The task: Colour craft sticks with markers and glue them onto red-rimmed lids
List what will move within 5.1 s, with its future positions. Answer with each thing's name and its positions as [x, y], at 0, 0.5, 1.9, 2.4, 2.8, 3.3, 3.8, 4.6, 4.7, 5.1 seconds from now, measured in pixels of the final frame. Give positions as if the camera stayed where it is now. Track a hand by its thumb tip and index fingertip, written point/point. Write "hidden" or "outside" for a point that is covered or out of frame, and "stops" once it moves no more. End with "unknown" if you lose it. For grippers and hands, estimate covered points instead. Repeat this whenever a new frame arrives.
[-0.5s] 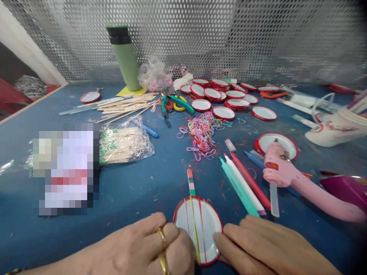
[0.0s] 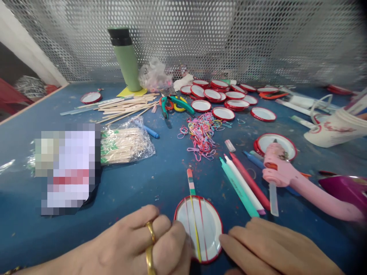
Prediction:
red-rimmed lid with rubber bands: [198, 229] [200, 242] [198, 235] stops
left hand: [180, 249]/[189, 246] [174, 234]/[173, 226] [194, 272]/[186, 206] [194, 271]/[186, 206] [194, 272]/[186, 206] [195, 271]/[188, 205] [194, 273]/[190, 204] [195, 270]/[189, 206] stops

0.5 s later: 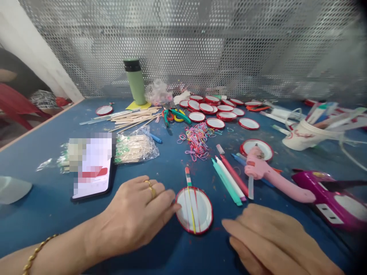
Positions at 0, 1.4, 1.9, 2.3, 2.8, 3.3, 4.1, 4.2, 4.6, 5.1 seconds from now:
left hand: [176, 205]/[175, 203] [191, 236]/[185, 193] stops

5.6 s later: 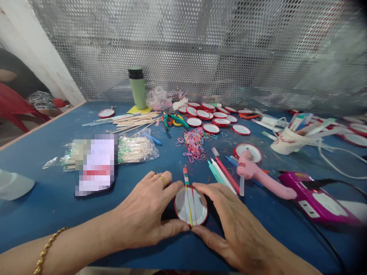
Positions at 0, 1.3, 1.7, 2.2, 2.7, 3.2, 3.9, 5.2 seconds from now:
coloured craft stick: [187, 182] [187, 182] [187, 182] [187, 182] [187, 182] [187, 182] [187, 182] [199, 181]
left hand: [188, 227]/[183, 193] [187, 224]/[184, 190] [188, 225]/[184, 190] [188, 226]/[183, 192] [188, 226]/[185, 191] [188, 225]/[183, 192] [190, 242]/[181, 182] [167, 210]/[193, 188]
right hand: [198, 222]/[194, 190] [198, 222]/[194, 190] [198, 222]/[195, 190] [197, 221]/[194, 190] [197, 220]/[194, 190] [197, 222]/[194, 191] [207, 227]/[207, 191] [230, 214]/[222, 193]

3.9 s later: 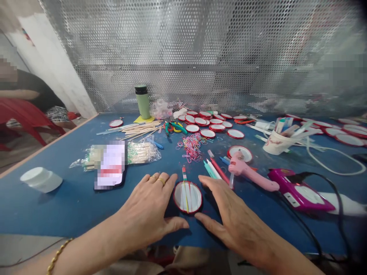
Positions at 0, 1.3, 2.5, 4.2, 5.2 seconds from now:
red-rimmed lid with rubber bands: [188, 197] [180, 187] [186, 193] [187, 196] [187, 196]
coloured craft stick: [185, 179] [191, 173] [185, 176] [185, 182] [185, 182]
left hand: [186, 222]/[179, 177] [165, 185]/[185, 175] [194, 207]/[174, 177] [152, 116]/[153, 126] [100, 91]/[112, 108]
right hand: [200, 211]/[198, 181] [214, 195]/[210, 181] [191, 182]/[188, 193] [291, 131]/[273, 132] [149, 130]/[148, 124]

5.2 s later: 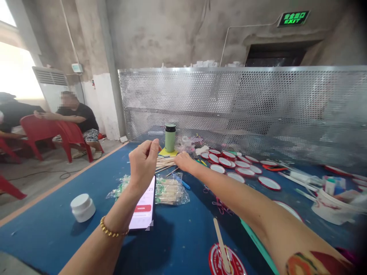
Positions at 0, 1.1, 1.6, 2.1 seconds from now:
thin wooden stick: hidden [183, 149] [178, 150] [173, 159]
left hand: [158, 141]/[161, 153] [174, 156]/[174, 157] [164, 160]/[169, 158] [163, 167]/[168, 165]
right hand: [174, 166]/[173, 160] [191, 166]/[200, 165] [192, 165]/[194, 163] unknown

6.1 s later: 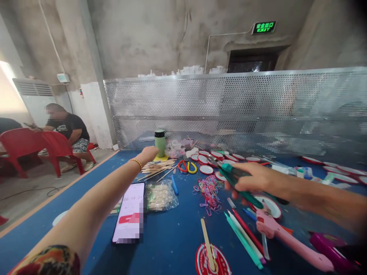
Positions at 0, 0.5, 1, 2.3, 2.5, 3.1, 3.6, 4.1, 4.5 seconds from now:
green-handled pliers: [234, 177] [276, 177] [207, 170] [177, 171] stops
thin wooden stick: hidden hidden hidden [225, 256] [237, 261] [244, 264] [196, 204] [202, 217] [206, 223]
pink glue gun: [281, 235] [281, 235] [281, 235] [281, 235] [281, 235] [281, 235] [273, 230] [291, 224] [351, 228]
left hand: [161, 160]/[161, 155] [148, 162]/[148, 158] [150, 160]/[150, 156] [223, 259]/[233, 241] [245, 270]/[239, 252] [244, 262]/outside [191, 206]/[193, 214] [196, 216]/[199, 221] [200, 222]/[203, 228]
right hand: [234, 188]/[227, 185] [269, 179]/[260, 183] [205, 177]/[208, 177] outside outside [280, 273]/outside [276, 240]/[282, 237] [299, 233]/[294, 225] [333, 236]/[324, 232]

